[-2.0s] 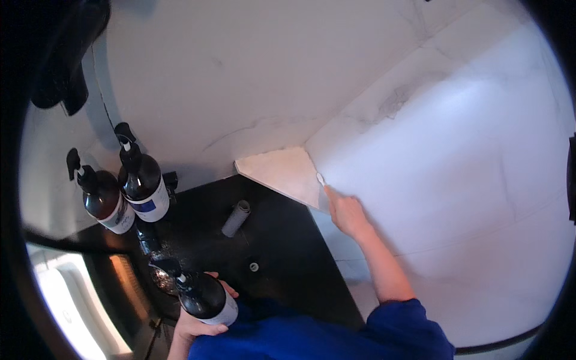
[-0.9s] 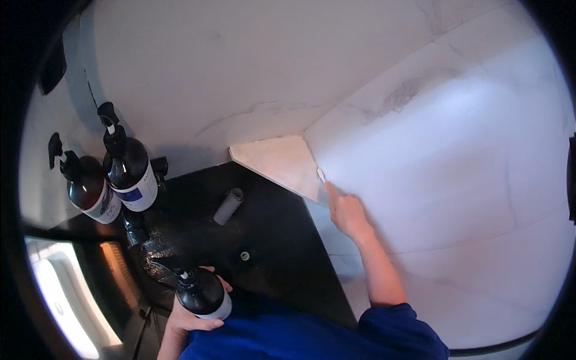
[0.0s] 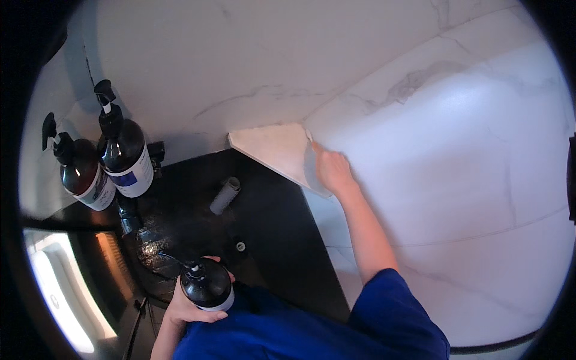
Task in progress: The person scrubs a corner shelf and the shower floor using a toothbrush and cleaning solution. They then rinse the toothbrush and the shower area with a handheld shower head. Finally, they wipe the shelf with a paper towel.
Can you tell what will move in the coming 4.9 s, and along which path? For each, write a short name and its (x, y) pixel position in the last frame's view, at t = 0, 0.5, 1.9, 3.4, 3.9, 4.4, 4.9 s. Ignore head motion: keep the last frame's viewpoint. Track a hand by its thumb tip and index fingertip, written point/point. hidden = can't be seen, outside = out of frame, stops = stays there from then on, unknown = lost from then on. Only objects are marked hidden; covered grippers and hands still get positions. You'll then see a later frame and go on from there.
white toothbrush: (312, 142) (314, 151) (309, 134) (305, 175) (314, 146) (330, 200) (302, 155)
brown pump bottle with red and white label: (207, 284) (206, 289) (209, 286) (202, 285) (211, 277) (233, 289) (234, 331)
left hand: (228, 316)/(217, 257) (228, 318)/(214, 262) (227, 321)/(220, 259) (223, 318)/(213, 255) (232, 313)/(221, 249) (253, 320)/(240, 259) (262, 349)/(227, 302)
right hand: (324, 161)/(320, 147) (324, 166)/(320, 151) (322, 157)/(317, 139) (318, 197)/(314, 181) (319, 171)/(318, 151) (326, 223)/(333, 208) (309, 173)/(303, 157)

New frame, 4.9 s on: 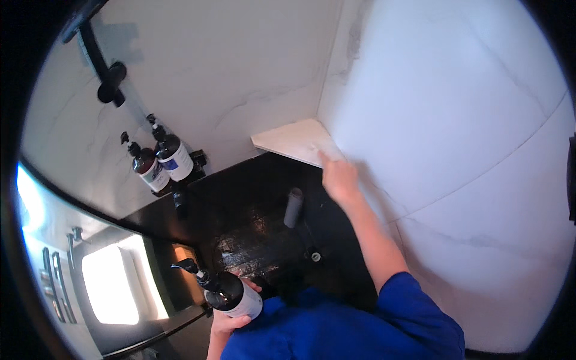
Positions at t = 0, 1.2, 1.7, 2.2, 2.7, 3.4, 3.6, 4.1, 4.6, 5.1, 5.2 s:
white toothbrush: (320, 153) (193, 133) (200, 155) (210, 182) (282, 187) (305, 163) (309, 165) (299, 174) (287, 173) (294, 173) (292, 173)
brown pump bottle with red and white label: (231, 295) (137, 177) (152, 169) (157, 344) (139, 186) (152, 159) (127, 178) (140, 165) (145, 162) (142, 166) (141, 167)
brown pump bottle with blue and white label: (173, 156) (176, 156) (183, 191) (193, 230) (235, 205) (259, 178) (261, 180) (252, 191) (242, 197) stops
left hand: (251, 320)/(235, 270) (165, 194)/(145, 162) (182, 184)/(158, 156) (192, 349)/(152, 318) (166, 199)/(136, 165) (177, 174)/(138, 143) (150, 183)/(131, 171) (162, 170)/(131, 162) (169, 169)/(133, 161) (168, 174)/(128, 168) (166, 176)/(126, 171)
right hand: (330, 168)/(322, 154) (179, 144)/(183, 128) (182, 141)/(179, 129) (190, 211)/(182, 196) (240, 199)/(237, 181) (267, 168)/(268, 154) (270, 171)/(271, 155) (260, 184)/(261, 164) (251, 186)/(251, 168) stops

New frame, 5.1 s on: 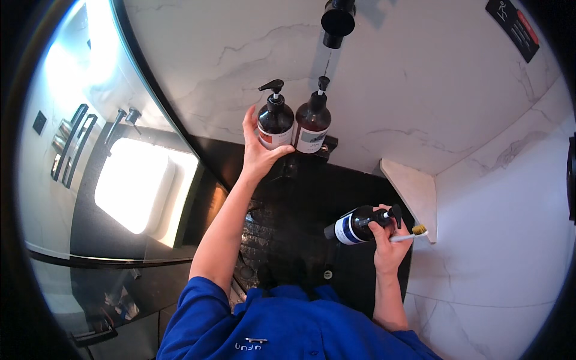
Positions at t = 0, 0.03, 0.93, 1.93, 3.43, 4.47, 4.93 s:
white toothbrush: (407, 237) (407, 237) (322, 228) (415, 208) stops
brown pump bottle with blue and white label: (356, 225) (356, 225) (295, 240) (391, 207) (391, 207) (390, 204) (385, 204)
left hand: (294, 147)/(251, 108) (291, 147)/(248, 110) (303, 261)/(291, 230) (383, 223)/(386, 191) (381, 222)/(392, 190) (383, 222)/(389, 191) (385, 218)/(382, 204)
right hand: (370, 224)/(381, 208) (370, 223)/(380, 207) (337, 234)/(337, 235) (420, 230)/(422, 211) (419, 227)/(421, 213) (418, 231)/(419, 212) (416, 231)/(417, 210)

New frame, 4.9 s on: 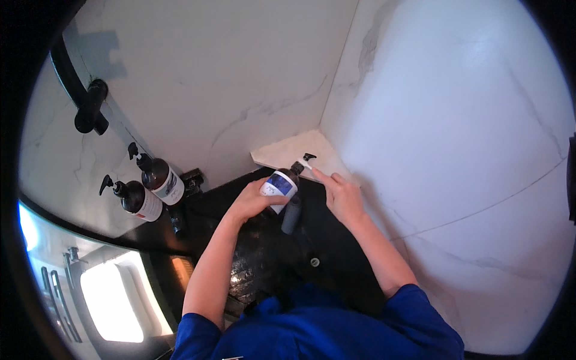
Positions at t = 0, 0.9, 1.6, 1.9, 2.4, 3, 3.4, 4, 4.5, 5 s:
white toothbrush: (311, 168) (299, 168) (301, 158) (290, 164) (295, 158) (290, 158) (291, 159) (295, 161) (301, 171) (307, 166)
brown pump bottle with blue and white label: (280, 187) (270, 187) (264, 185) (260, 185) (261, 186) (262, 185) (260, 184) (271, 189) stops
left hand: (286, 201)/(280, 189) (270, 196)/(265, 182) (259, 191)/(256, 182) (250, 186)/(255, 186) (243, 182)/(261, 188) (245, 184)/(257, 187) (253, 189)/(250, 183) (267, 210)/(261, 184) (266, 216)/(273, 189) (259, 214)/(279, 192)
right hand: (327, 189)/(313, 172) (323, 184)/(307, 168) (316, 179)/(300, 163) (311, 181)/(294, 166) (311, 177)/(295, 162) (304, 171)/(294, 158) (308, 176)/(297, 162) (312, 175)/(302, 164) (321, 187)/(308, 170) (323, 185)/(311, 172)

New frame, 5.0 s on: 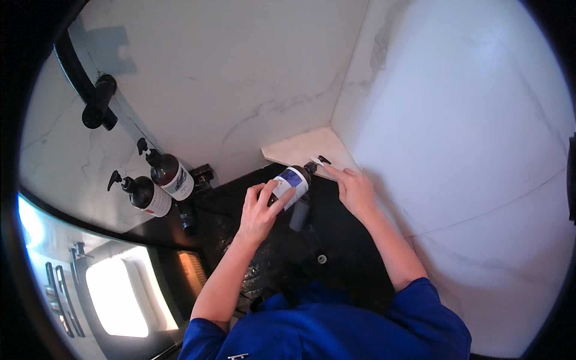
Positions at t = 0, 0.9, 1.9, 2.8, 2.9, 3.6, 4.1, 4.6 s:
white toothbrush: (322, 165) (337, 171) (334, 165) (331, 169) (316, 173) (314, 167) (307, 167) (309, 160)
brown pump bottle with blue and white label: (290, 186) (295, 186) (294, 188) (291, 187) (289, 188) (280, 184) (275, 182) (274, 183)
left hand: (272, 212)/(293, 190) (278, 211)/(298, 187) (279, 215)/(297, 188) (282, 212)/(287, 184) (282, 211)/(284, 183) (282, 199)/(269, 178) (278, 196)/(267, 182) (260, 183)/(263, 183)
right hand: (338, 184)/(325, 170) (353, 189)/(342, 173) (343, 174)/(336, 166) (340, 189)/(330, 173) (337, 189)/(327, 174) (330, 185)/(318, 169) (328, 182)/(316, 166) (326, 175)/(315, 160)

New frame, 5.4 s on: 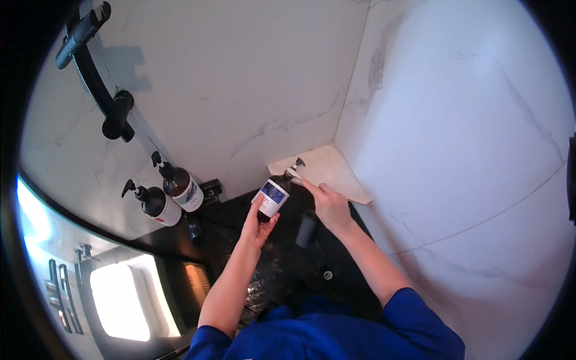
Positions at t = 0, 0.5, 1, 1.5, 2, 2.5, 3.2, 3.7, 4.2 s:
white toothbrush: (299, 177) (304, 173) (301, 169) (298, 177) (304, 177) (325, 157) (344, 190) (298, 195) (177, 155)
brown pump bottle with blue and white label: (273, 196) (274, 197) (272, 197) (272, 197) (273, 197) (254, 213) (287, 156) stops
left hand: (260, 194)/(270, 200) (259, 193)/(267, 198) (255, 192)/(273, 204) (267, 196)/(264, 198) (269, 198)/(268, 200) (246, 224)/(262, 217) (304, 172)/(275, 158) (218, 226)/(184, 220) (226, 247)/(195, 235)
right hand: (318, 196)/(306, 181) (319, 191)/(305, 177) (318, 186)/(306, 172) (321, 187)/(307, 174) (332, 192)/(318, 179) (339, 172)/(327, 158) (356, 211)/(350, 194) (294, 212)/(297, 196) (172, 175)/(189, 170)

